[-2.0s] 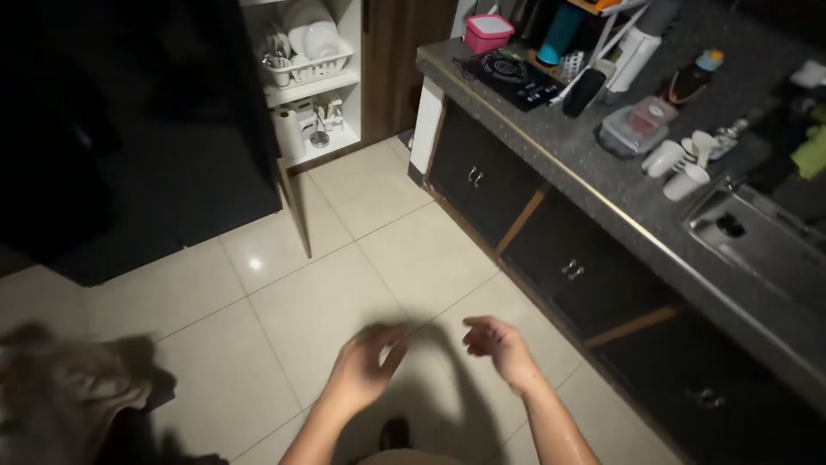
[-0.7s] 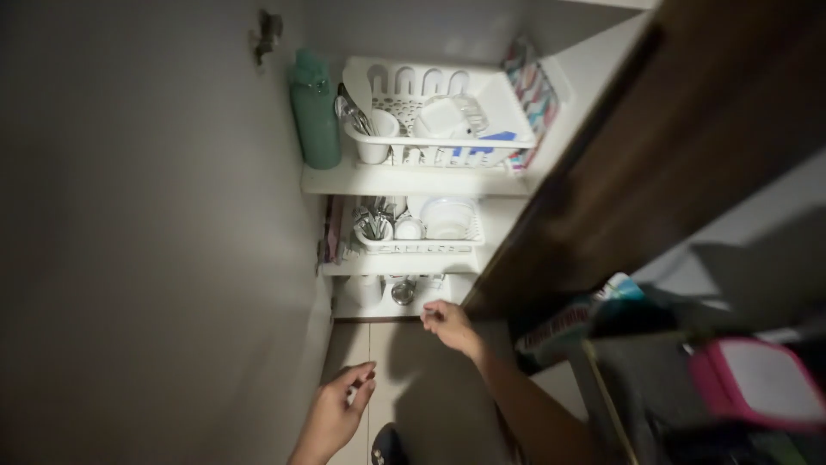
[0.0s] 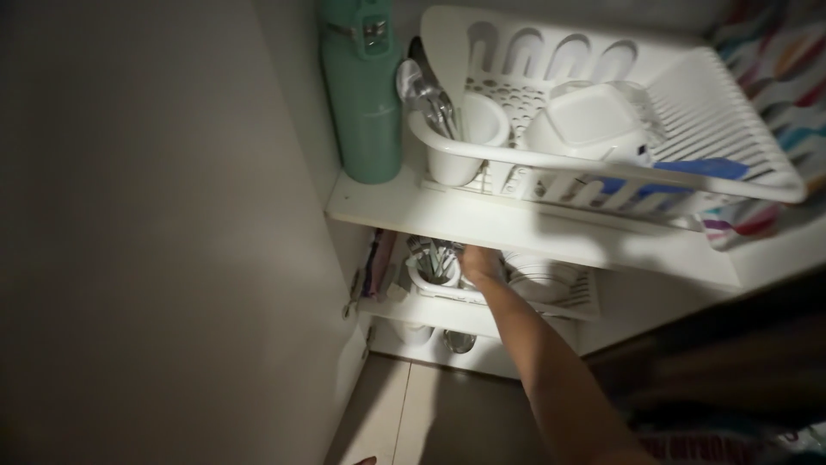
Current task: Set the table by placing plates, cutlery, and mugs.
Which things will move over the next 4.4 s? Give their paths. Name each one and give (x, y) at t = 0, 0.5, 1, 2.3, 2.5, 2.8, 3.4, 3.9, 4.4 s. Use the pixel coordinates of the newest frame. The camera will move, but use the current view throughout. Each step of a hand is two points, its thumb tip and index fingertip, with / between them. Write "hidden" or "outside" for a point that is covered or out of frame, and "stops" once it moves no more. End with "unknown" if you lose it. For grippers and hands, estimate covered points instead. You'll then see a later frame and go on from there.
right hand: (460, 246)/(469, 230) (469, 259)/(473, 254) outside unknown

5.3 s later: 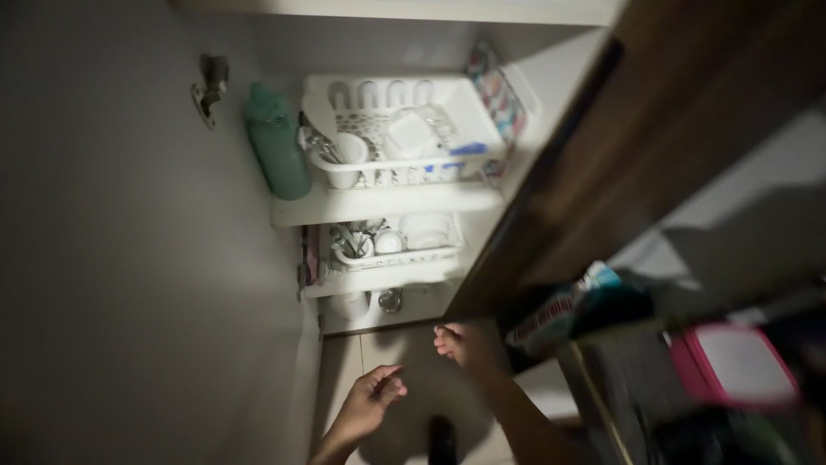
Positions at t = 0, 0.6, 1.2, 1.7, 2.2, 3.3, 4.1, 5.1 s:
left hand: (398, 380)/(402, 369) (377, 339)/(377, 333) (371, 357)/(370, 351) outside outside unknown
right hand: (438, 329)/(433, 331) (385, 244)/(387, 235) (383, 236)/(381, 223) (322, 433)/(309, 430) outside unknown

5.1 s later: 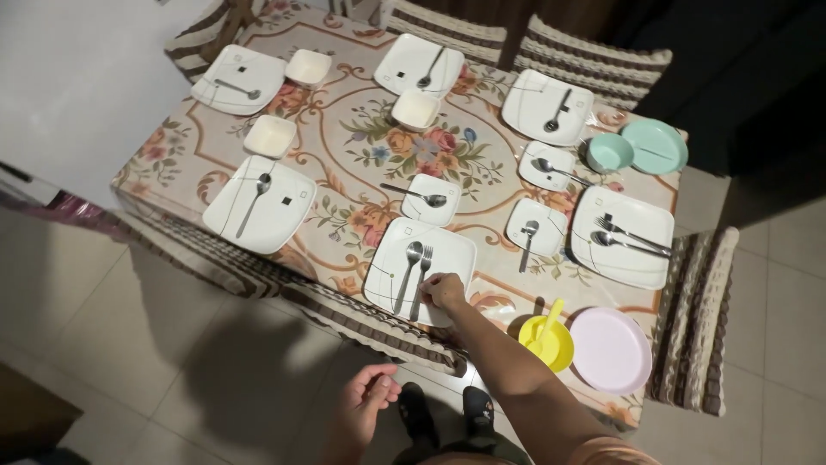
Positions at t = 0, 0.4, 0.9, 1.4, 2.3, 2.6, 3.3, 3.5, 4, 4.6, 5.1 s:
left hand: (386, 379)/(395, 370) (467, 358)/(474, 356) outside outside outside outside outside outside outside outside outside
right hand: (421, 285)/(423, 291) (509, 290)/(502, 301) outside outside outside outside outside outside outside outside outside

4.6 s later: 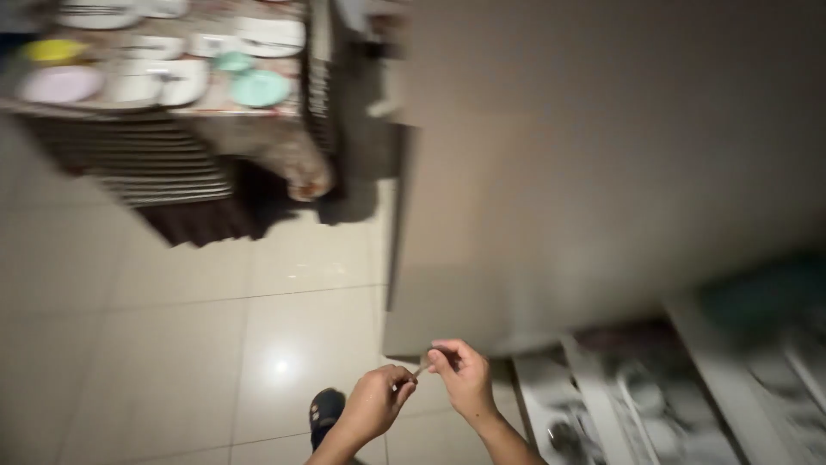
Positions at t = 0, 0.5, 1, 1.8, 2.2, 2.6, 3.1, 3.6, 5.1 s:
metal fork: (418, 371) (185, 291) (222, 184) (251, 41) (278, 49) stops
left hand: (411, 383)/(409, 377) (176, 279)/(192, 280) (155, 168)/(166, 172) (221, 28)/(224, 33) (208, 29)/(213, 37) (214, 33)/(220, 40) (231, 40)/(239, 45) (262, 125)/(278, 129) (504, 425)/(509, 423)
right hand: (433, 352)/(433, 343) (209, 285)/(207, 291) (239, 164)/(239, 171) (249, 21)/(246, 17) (275, 31)/(272, 29) (277, 36)/(274, 29) (291, 45)/(297, 35) (302, 147)/(311, 144) outside

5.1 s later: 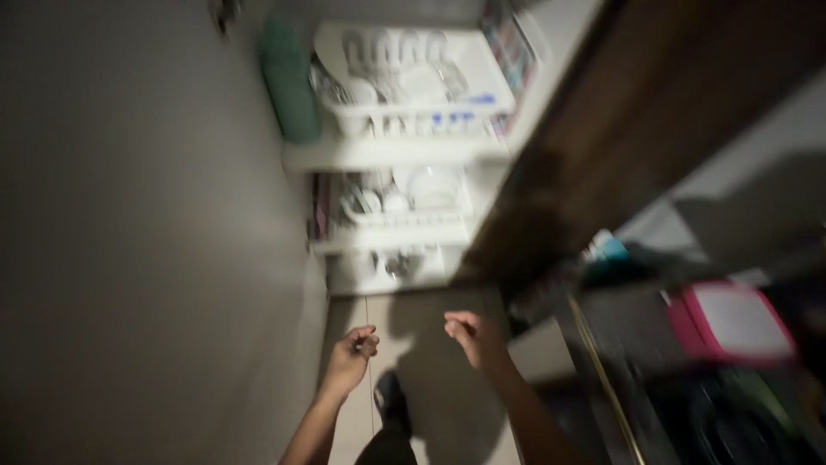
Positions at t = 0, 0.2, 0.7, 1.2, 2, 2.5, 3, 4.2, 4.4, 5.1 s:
mint green plastic fork: hidden hidden hidden hidden hidden (343, 334) outside outside outside outside
left hand: (375, 338)/(376, 330) (366, 274)/(361, 270) (357, 190)/(351, 179) (373, 173)/(364, 168) (375, 191)/(373, 192) (323, 348)/(319, 339) outside outside outside outside
right hand: (451, 325)/(447, 317) (438, 266)/(435, 261) (425, 257)/(421, 256) (432, 270)/(429, 268) (449, 285)/(446, 282) (374, 334)/(365, 346) outside outside outside outside

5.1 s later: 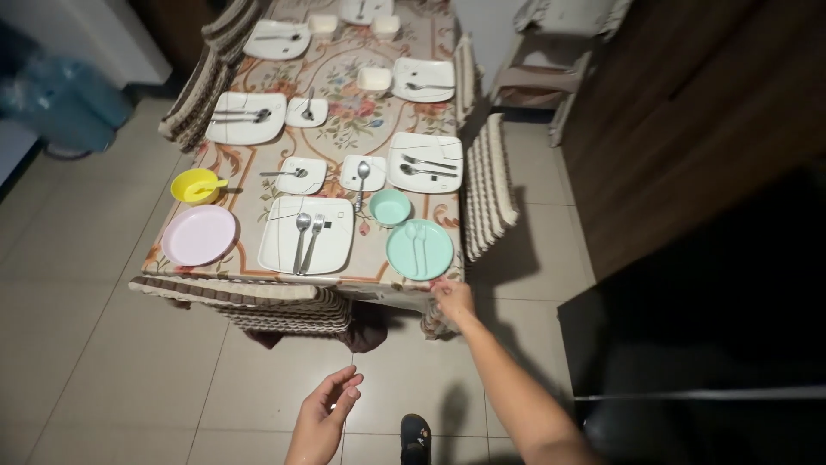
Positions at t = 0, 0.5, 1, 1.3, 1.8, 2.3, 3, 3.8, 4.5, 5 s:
pink plastic knife: hidden hidden hidden hidden hidden hidden outside outside (412, 410) (437, 254)
left hand: (356, 390)/(354, 370) outside outside outside outside outside outside outside outside (344, 372)/(347, 362)
right hand: (432, 290)/(432, 290) outside outside outside outside outside outside outside (410, 448)/(407, 445) (437, 275)/(436, 274)

